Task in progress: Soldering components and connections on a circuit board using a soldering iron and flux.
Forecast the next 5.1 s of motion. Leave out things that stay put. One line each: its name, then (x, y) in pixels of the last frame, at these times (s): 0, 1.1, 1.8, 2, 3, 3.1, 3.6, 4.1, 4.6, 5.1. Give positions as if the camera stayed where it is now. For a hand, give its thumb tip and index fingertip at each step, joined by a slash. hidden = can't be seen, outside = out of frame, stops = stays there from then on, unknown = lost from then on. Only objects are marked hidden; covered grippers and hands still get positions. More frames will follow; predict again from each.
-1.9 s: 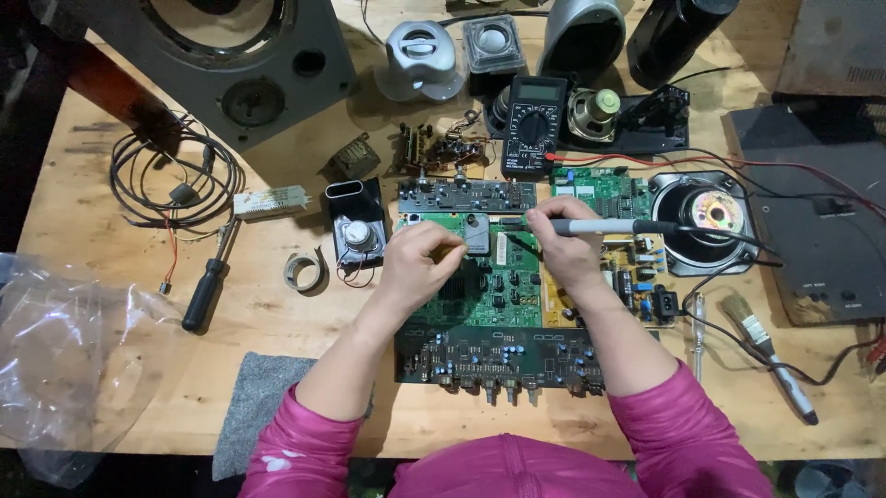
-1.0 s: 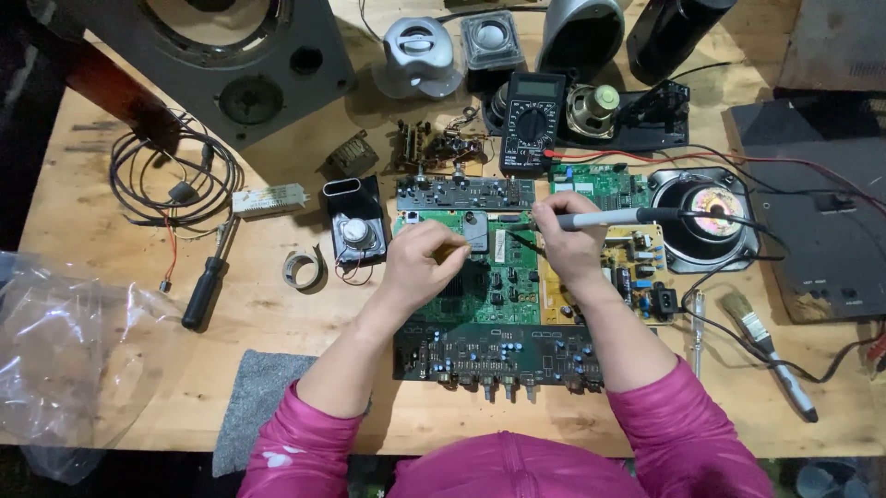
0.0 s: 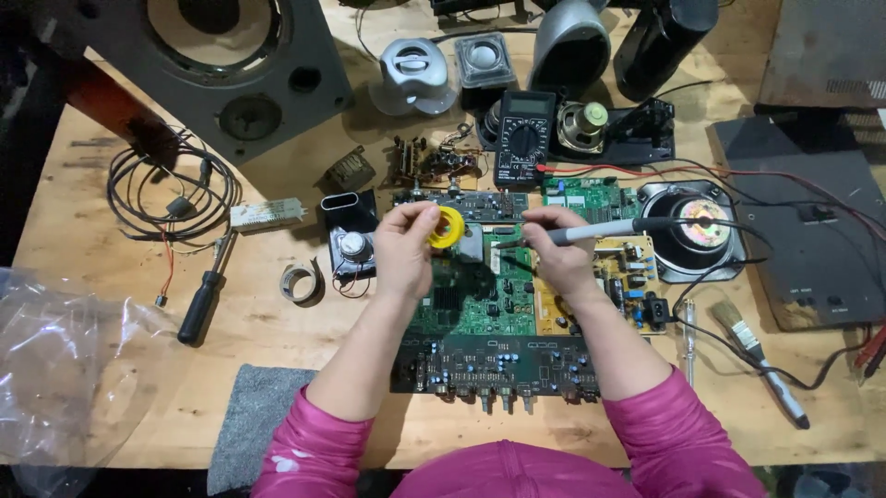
yellow solder wire spool: (443, 227) (463, 246) (440, 248) (439, 247) (442, 247) (448, 251) stops
left hand: (442, 211)/(440, 206) (465, 231)/(461, 220) (443, 236)/(448, 233) (445, 236)/(448, 232) (455, 240)/(458, 237) (460, 243)/(462, 241) (466, 241)/(466, 239) (466, 240)/(467, 236) (463, 245)/(465, 242) (463, 246)/(467, 244)
right hand: (520, 225)/(521, 220) (536, 213)/(539, 220) (514, 223)/(519, 231) (513, 224)/(517, 231) (530, 217)/(531, 228) (536, 215)/(534, 226) (535, 214)/(533, 227) (536, 212)/(536, 222) (542, 212)/(541, 228) (540, 213)/(539, 229)

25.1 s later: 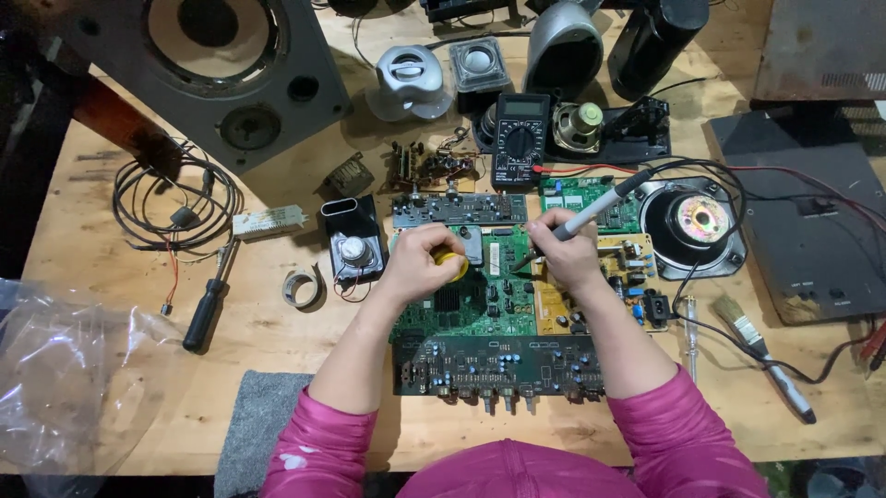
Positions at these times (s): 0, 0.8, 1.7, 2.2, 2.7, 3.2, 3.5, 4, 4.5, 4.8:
gray and black soldering iron: (590, 212) (598, 206) (591, 208) (588, 206) (583, 206) (583, 204) (579, 205) (579, 206) stops
yellow solder wire spool: (450, 263) (456, 264) (457, 266) (457, 270) (457, 271) (457, 271) (455, 270) (462, 275) (481, 306) (484, 304)
left hand: (457, 257)/(464, 253) (463, 258)/(467, 256) (467, 261)/(470, 257) (465, 263)/(469, 259) (465, 263)/(470, 260) (465, 263)/(470, 260) (465, 263)/(468, 260) (480, 279)/(480, 278) (498, 298)/(486, 300) (499, 297)/(484, 300)

